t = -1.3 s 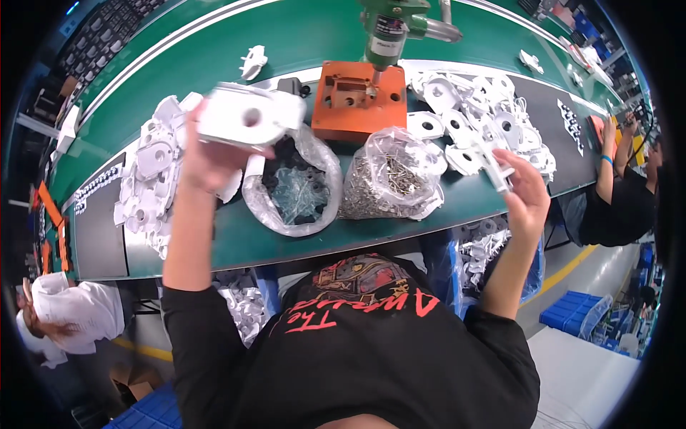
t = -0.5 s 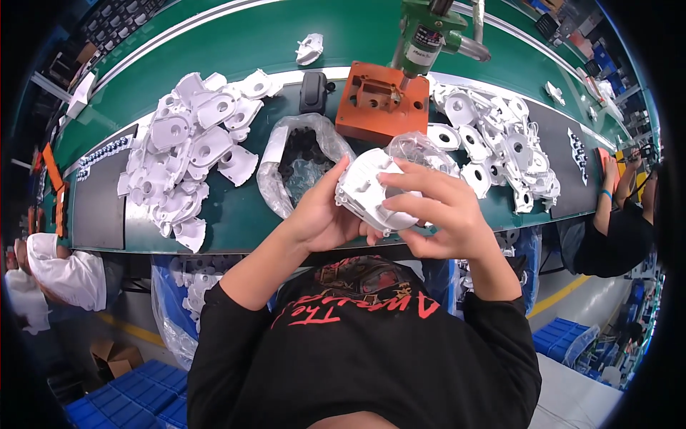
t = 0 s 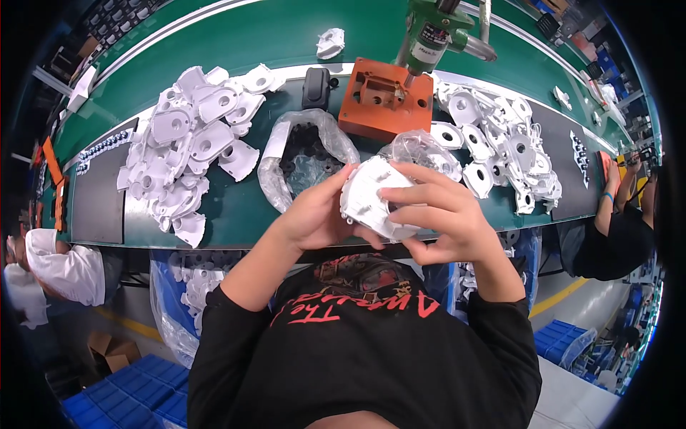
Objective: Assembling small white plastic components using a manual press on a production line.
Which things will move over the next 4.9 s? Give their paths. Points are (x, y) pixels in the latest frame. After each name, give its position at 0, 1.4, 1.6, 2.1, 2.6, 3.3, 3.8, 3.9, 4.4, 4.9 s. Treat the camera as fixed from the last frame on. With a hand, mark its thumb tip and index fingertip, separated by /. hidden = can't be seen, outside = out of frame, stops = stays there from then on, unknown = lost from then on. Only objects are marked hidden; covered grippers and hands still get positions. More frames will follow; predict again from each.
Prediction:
white plastic housing: (367, 199) (389, 90) stops
small black cap: hidden hidden hidden hidden hidden (355, 80) (402, 90) (401, 93) stops
small metal pin: hidden hidden hidden hidden (423, 168) (466, 149) (461, 128) (453, 123) (413, 92) (407, 92)
left hand: (340, 156)/(385, 168) (376, 103)/(373, 96) (375, 106)/(371, 101) (328, 168)/(327, 158) (317, 172)/(321, 158) (350, 75)/(353, 73) (405, 82)/(402, 81) (402, 84)/(403, 81) (403, 85)/(399, 82) (392, 131)/(382, 94)
right hand: (411, 229)/(397, 216) (416, 187)/(412, 171) (414, 187)/(413, 171) (415, 177)/(416, 171) (436, 163)/(433, 161) (471, 155)/(468, 151) (465, 134)/(465, 127) (458, 126)/(458, 120) (420, 90)/(418, 88) (409, 89)/(414, 88)

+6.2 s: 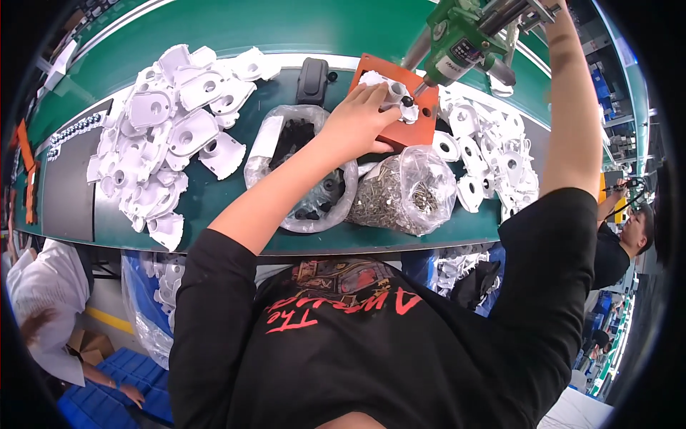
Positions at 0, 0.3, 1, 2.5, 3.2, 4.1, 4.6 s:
white plastic housing: (390, 93) (380, 91) (405, 96) (443, 41) stops
white plastic housing: hidden hidden hidden (349, 160) (381, 208) (396, 109) (415, 98)
white plastic cover with pegs: (469, 193) (469, 193) (469, 193) (427, 189) (388, 191) hidden hidden
metal press lever: (512, 38) (513, 109) (519, 58) (522, 51) stops
left hand: (385, 144)/(393, 111) (378, 146)/(387, 113) (401, 91)/(401, 70) (338, 105)/(334, 124) (409, 183)/(398, 171) (372, 113)/(383, 103) (396, 106)/(401, 101)

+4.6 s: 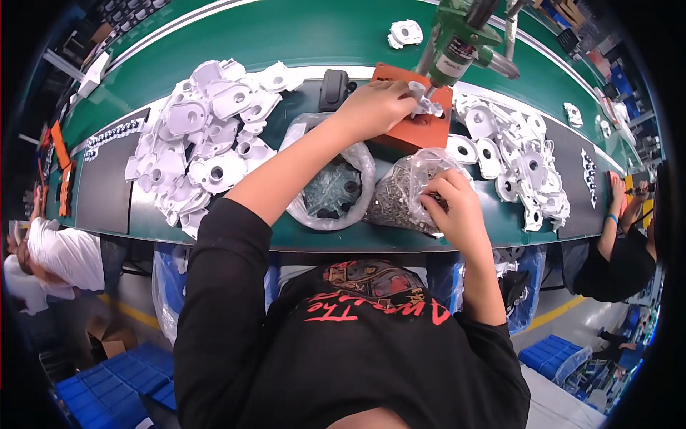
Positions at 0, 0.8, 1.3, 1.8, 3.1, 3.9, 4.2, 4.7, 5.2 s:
white plastic housing: (420, 100) (399, 100) stops
small black cap: hidden hidden hidden (338, 165) (411, 102) (418, 104) stops
small metal pin: hidden (428, 187) (453, 173) (465, 189) (499, 209) (423, 98) (421, 99) (421, 100) hidden
left hand: (404, 109)/(409, 104) (348, 180)/(349, 164) (345, 185)/(343, 174) (329, 172)/(331, 161) (411, 95)/(413, 86) (402, 148)/(398, 114) (403, 149)/(400, 116) stops
right hand: (424, 199)/(430, 191) (432, 190)/(432, 185) (459, 180)/(458, 174) (470, 188)/(473, 186) (500, 205)/(500, 209) (427, 99)/(427, 99) (423, 98)/(424, 97) (422, 99)/(426, 98) (448, 109)/(445, 101)

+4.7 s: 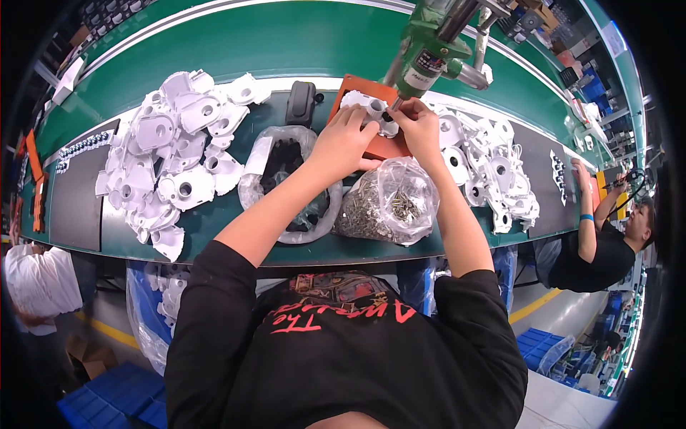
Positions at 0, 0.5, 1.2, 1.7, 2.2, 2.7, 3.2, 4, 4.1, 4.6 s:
white plastic housing: (371, 113) (368, 112) (361, 110) (369, 111) (372, 115) (379, 118) (394, 115) (268, 33) stops
white plastic housing: (248, 90) (248, 90) (248, 90) (248, 90) (248, 90) (248, 90) (248, 90) (240, 88) (239, 87) (309, 126)
white plastic cover with pegs: (428, 227) (428, 227) (428, 227) (428, 227) (428, 227) (428, 227) (428, 227) (429, 227) (430, 226) (473, 190)
metal press lever: (482, 41) (482, 41) (477, 33) (479, 137) (488, 58) (494, 52) stops
left hand: (374, 163)/(370, 128) (376, 163)/(371, 129) (375, 163)/(372, 126) (376, 162)/(373, 128) (375, 159)/(372, 126) (358, 108)/(351, 87) (376, 114)/(370, 88) (256, 103)/(255, 81) (255, 100)/(254, 81) (289, 114)/(307, 96)
right hand: (391, 111)/(395, 109) (417, 120)/(414, 112) outside (407, 248)/(429, 226) outside (467, 207)/(468, 193) (401, 243)/(418, 227) (413, 240)/(428, 228) (415, 240)/(430, 227) (482, 200)/(471, 187)

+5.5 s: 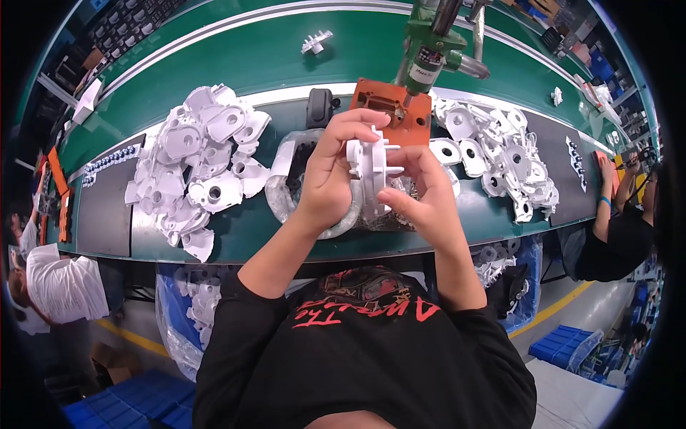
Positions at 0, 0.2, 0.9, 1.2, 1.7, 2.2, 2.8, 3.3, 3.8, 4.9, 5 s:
white plastic housing: (360, 172) (360, 172) (393, 156) (373, 163) (374, 172) (389, 174) (394, 154) (401, 110) (396, 112) (384, 114) (384, 114)
white plastic cover with pegs: (379, 174) (374, 176) (402, 170) (382, 179) (381, 191) (391, 191) (389, 168) hidden hidden hidden hidden
left hand: (356, 144)/(371, 135) (357, 144)/(375, 137) (379, 202)/(368, 176) (354, 188)/(351, 169) (352, 195)/(350, 179) (366, 198)/(366, 177) (365, 167)/(366, 151) (388, 120)/(386, 114) (383, 126)/(380, 119) (336, 185)/(332, 176) (348, 151)/(343, 144)
right hand: (374, 198)/(387, 155) (367, 199)/(386, 157) (377, 192)/(406, 127) (390, 202)/(400, 156) (388, 208)/(392, 189) (399, 203)/(399, 186) (408, 201)/(414, 182) (411, 202)/(413, 183) (414, 200)/(415, 183) (419, 197)/(421, 191) (419, 195)/(421, 190)

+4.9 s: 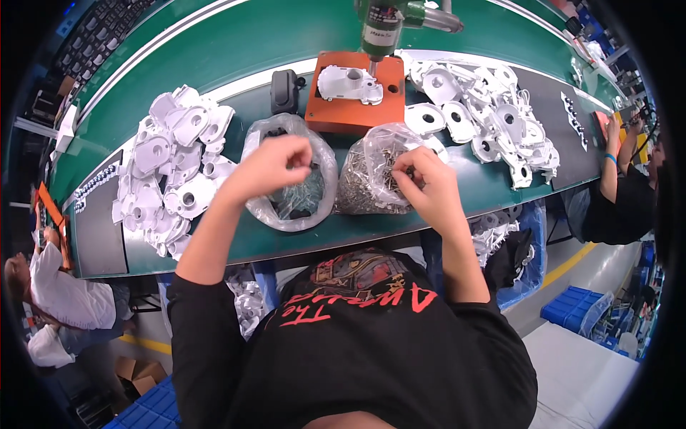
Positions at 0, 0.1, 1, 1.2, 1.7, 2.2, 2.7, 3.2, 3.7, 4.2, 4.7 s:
small black cap: (311, 166) (317, 157) (371, 81) stops
small metal pin: hidden hidden (393, 167) (395, 164) (396, 163) (397, 162) (434, 112) (375, 76) (375, 78) (375, 80) hidden
left hand: (306, 171)/(301, 162) (312, 133)/(307, 126) (364, 73)/(364, 66) (361, 72)/(363, 66) (365, 73)/(363, 70) (364, 70)/(359, 71) (357, 107)/(344, 85) (362, 132)/(353, 101) (366, 133)/(354, 101) stops
right hand: (399, 174)/(400, 166) (398, 172)/(400, 166) (397, 168)/(403, 164) (397, 167)/(400, 163) (399, 166)/(400, 161) (399, 166)/(401, 160) (436, 116)/(436, 111) (380, 75)/(380, 73) (380, 80)/(379, 76) (387, 95)/(377, 79) outside

